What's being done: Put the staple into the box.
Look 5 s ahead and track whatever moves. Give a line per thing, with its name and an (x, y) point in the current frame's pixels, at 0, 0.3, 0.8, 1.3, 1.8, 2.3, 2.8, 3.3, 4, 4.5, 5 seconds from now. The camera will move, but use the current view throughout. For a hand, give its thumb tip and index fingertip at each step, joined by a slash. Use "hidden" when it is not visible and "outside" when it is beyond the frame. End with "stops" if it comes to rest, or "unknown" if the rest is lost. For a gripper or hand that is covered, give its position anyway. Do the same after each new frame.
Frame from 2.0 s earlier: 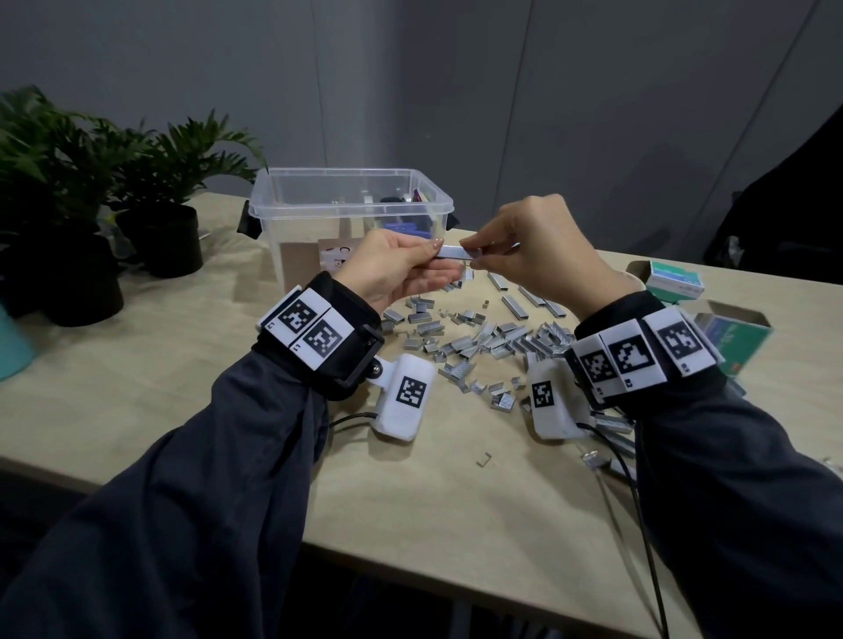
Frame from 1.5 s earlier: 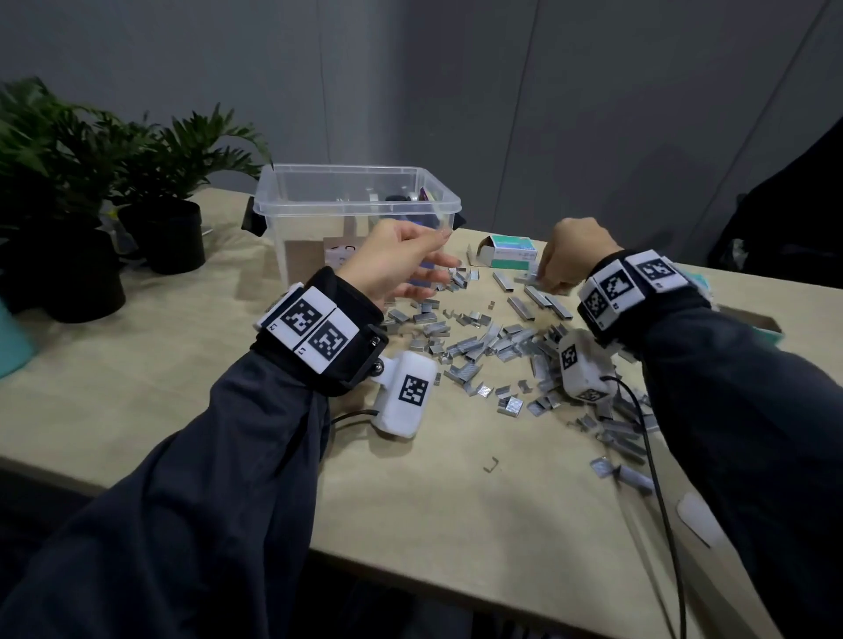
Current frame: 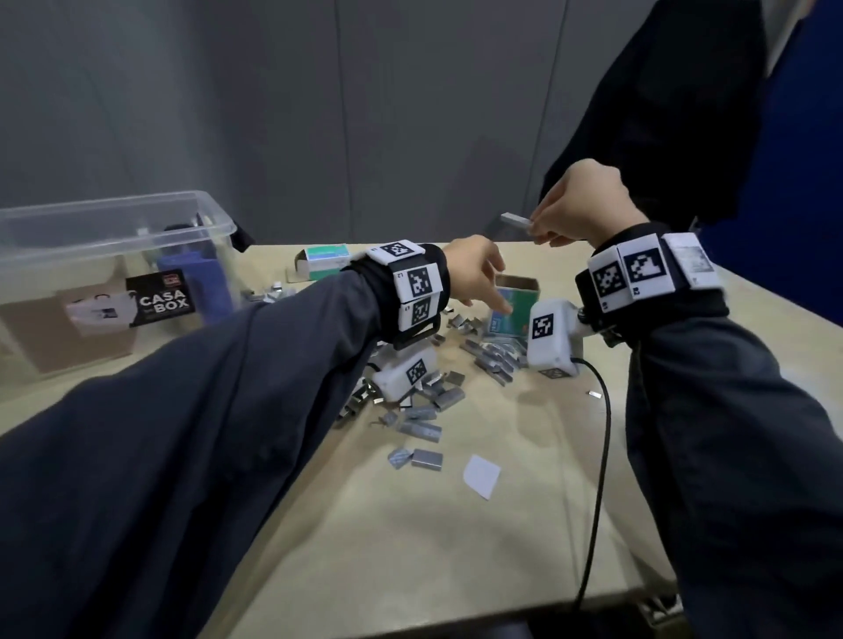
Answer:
silver staple strip: (516, 221) (526, 254) (541, 280) (513, 284) hidden hidden hidden hidden hidden hidden hidden
silver staple strip: hidden hidden hidden hidden hidden hidden hidden hidden (431, 275) (491, 202) (510, 210)
left hand: (513, 308)/(500, 268) (517, 304)/(499, 277) (493, 329)/(494, 290) (504, 317)/(498, 288) (505, 312)/(497, 288) (497, 300)/(482, 287) (448, 306)/(453, 294) (446, 306)/(438, 304) (445, 273)/(454, 260) (481, 190)/(476, 188) (489, 214)/(488, 208)
right hand: (538, 231)/(536, 228) (550, 259)/(552, 252) (561, 283)/(558, 272) (527, 284)/(529, 278) (513, 277)/(516, 262) (517, 273)/(512, 262) (502, 277)/(501, 270) (503, 277)/(505, 272) (502, 253)/(504, 256) (508, 205)/(501, 209) (519, 208)/(526, 196)

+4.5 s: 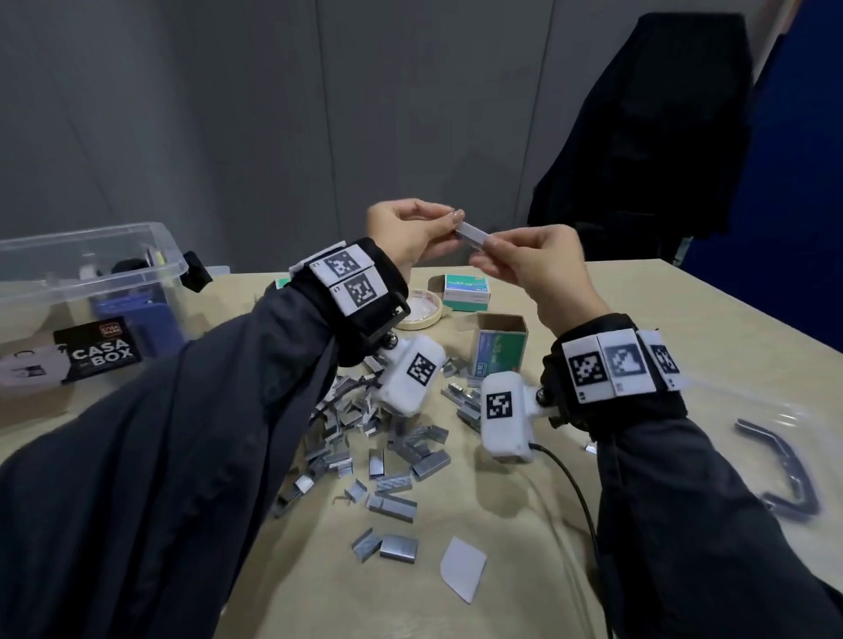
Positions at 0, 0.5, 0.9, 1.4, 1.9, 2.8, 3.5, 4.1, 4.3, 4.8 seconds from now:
silver staple strip: (472, 235) (493, 243) (506, 262) (537, 315) (500, 330) hidden hidden hidden hidden hidden
left hand: (460, 222)/(455, 220) (470, 248)/(469, 241) (493, 291)/(475, 263) (495, 360)/(488, 325) (494, 353)/(490, 320) (443, 309)/(443, 294) (358, 332)/(368, 341) (384, 339)/(367, 341) (388, 340)/(374, 340) (387, 337)/(380, 338)
right hand: (490, 238)/(483, 242) (503, 241)/(510, 227) (524, 270)/(527, 260) (556, 314)/(556, 307) (511, 329)/(518, 326) (478, 301)/(482, 284) (399, 368)/(408, 347) (404, 371)/(411, 356) (403, 372)/(412, 356) (397, 373)/(410, 354)

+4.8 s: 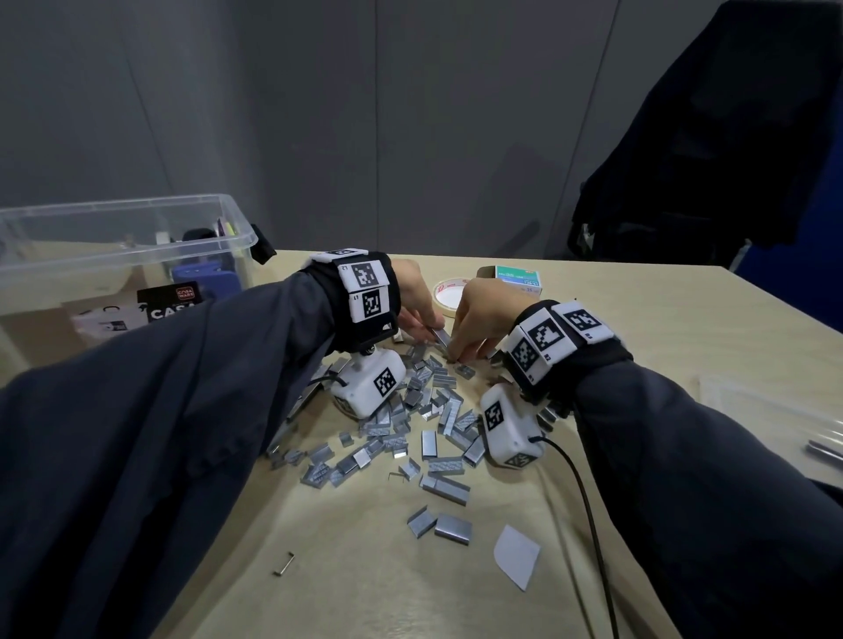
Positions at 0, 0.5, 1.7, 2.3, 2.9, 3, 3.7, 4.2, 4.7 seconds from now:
silver staple strip: (441, 337) (497, 266) (515, 250) (555, 276) (552, 318) (551, 323) hidden hidden hidden
left hand: (439, 323)/(431, 324) (478, 266)/(484, 262) (487, 255)/(495, 248) (545, 281)/(535, 267) (553, 340)/(546, 314) (552, 341)/(544, 314) (550, 339)/(544, 313) (430, 299)/(433, 292) (391, 316)/(392, 316)
right hand: (447, 359)/(460, 342) (512, 280)/(510, 267) (522, 271)/(524, 262) (574, 286)/(574, 277) (572, 317)/(571, 312) (565, 319)/(567, 309) (551, 320)/(552, 319) (497, 283)/(497, 282) (441, 331)/(455, 325)

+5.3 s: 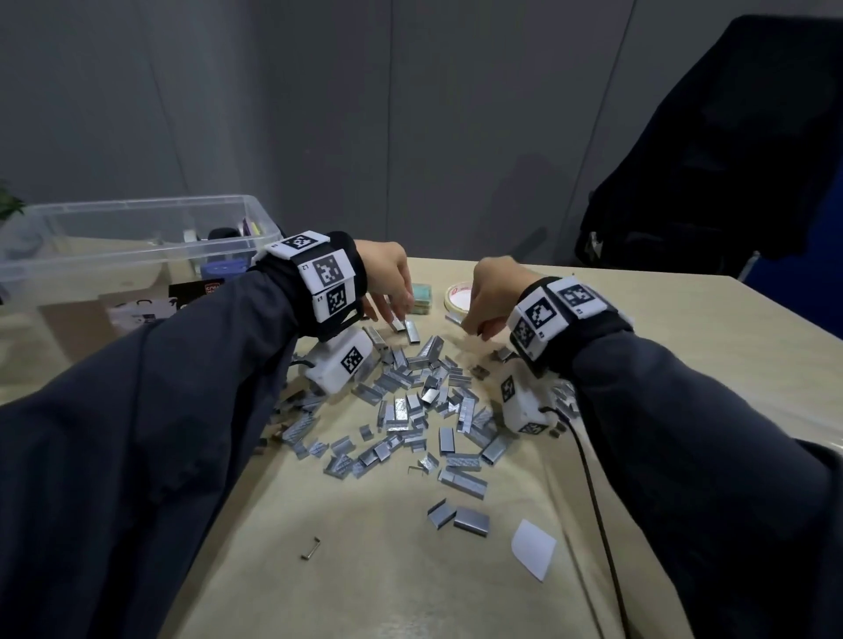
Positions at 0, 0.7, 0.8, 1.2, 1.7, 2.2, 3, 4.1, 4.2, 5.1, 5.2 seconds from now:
open green staple box: hidden (574, 350) (574, 352) (577, 355) (583, 335) (583, 335) (583, 335) (579, 349) (579, 351) (577, 338) (577, 338)
silver staple strip: (454, 318) (575, 320) (572, 324) hidden hidden hidden hidden hidden hidden hidden hidden
silver staple strip: (412, 331) (412, 331) (412, 331) (412, 331) (412, 331) (412, 331) (409, 328) (577, 314) (571, 319) hidden hidden
left hand: (414, 301)/(409, 310) (546, 320)/(558, 306) (540, 323)/(558, 314) (531, 319)/(556, 315) (459, 274)/(487, 282) (379, 304)/(396, 305) (390, 296)/(387, 304) (571, 337)/(556, 303) (568, 336)/(555, 309) (523, 276)/(514, 285) (483, 269)/(480, 281)
right hand: (474, 328)/(481, 320) (606, 327)/(597, 321) (599, 327)/(590, 324) (579, 334)/(570, 328) (534, 274)/(536, 283) (425, 347)/(435, 350) (416, 333)/(437, 315) (601, 316)/(597, 309) (594, 322)/(588, 314) (569, 292)/(564, 295) (537, 288)/(537, 291)

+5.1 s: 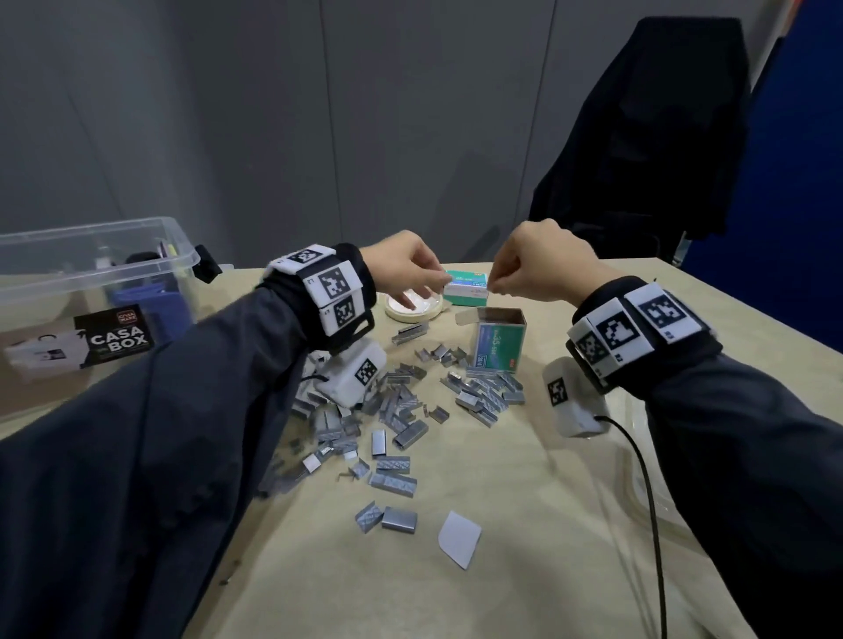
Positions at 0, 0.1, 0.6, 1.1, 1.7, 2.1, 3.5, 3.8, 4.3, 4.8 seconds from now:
silver staple strip: hidden hidden (327, 337) (325, 345) (381, 312) (423, 289) (409, 295) (425, 285) (499, 305) (493, 311)
short silver staple strip: hidden hidden hidden hidden hidden hidden hidden (313, 351) (396, 291) (460, 288)
left hand: (446, 274)/(442, 284) (409, 272)/(409, 283) (301, 305)/(304, 307) (301, 340)/(300, 316) (308, 347)/(293, 313) (292, 342)/(289, 317) (300, 356)/(309, 348) (307, 361)/(310, 348) (396, 304)/(390, 294) (450, 302)/(458, 289)
right hand: (491, 286)/(487, 289) (461, 285)/(461, 287) (334, 335)/(353, 322) (339, 335)/(340, 314) (403, 326)/(406, 321) (440, 303)/(444, 298) (425, 303)/(428, 302) (444, 290)/(447, 288) (523, 306)/(524, 308) (505, 320)/(525, 316)

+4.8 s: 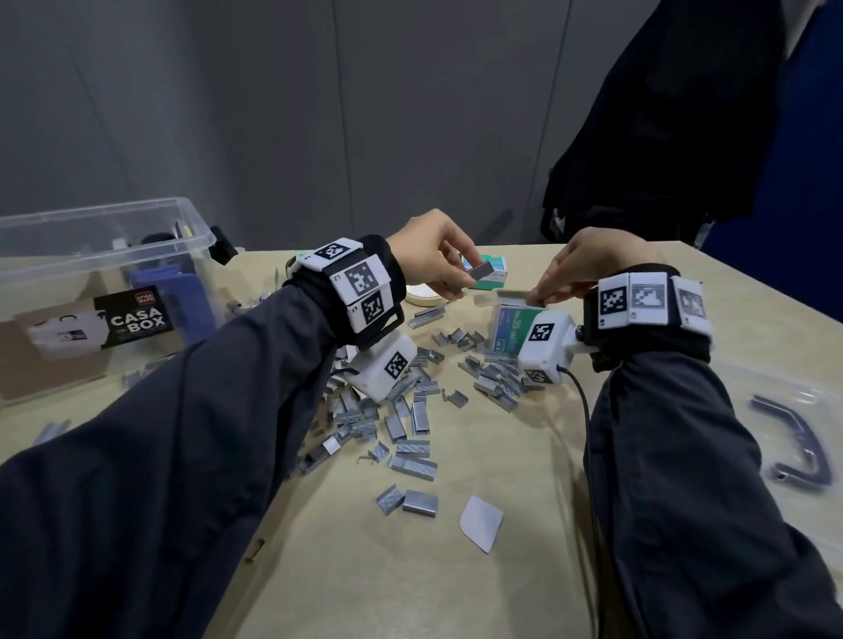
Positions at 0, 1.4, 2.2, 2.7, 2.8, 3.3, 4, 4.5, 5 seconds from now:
left hand: (471, 285)/(479, 271) (515, 302)/(500, 302) (497, 295)/(493, 296) (498, 280)/(490, 278) (496, 261)/(488, 273) (511, 303)/(504, 299) (500, 301)/(507, 294) (519, 295)/(502, 291) (517, 302)/(495, 297)
right hand: (526, 304)/(547, 300) (529, 302)/(532, 296) (538, 307)/(543, 304) (556, 266)/(559, 297) (555, 283)/(556, 317) (542, 300)/(541, 309) (533, 305)/(519, 292) (535, 310)/(518, 295) (534, 314)/(520, 304)

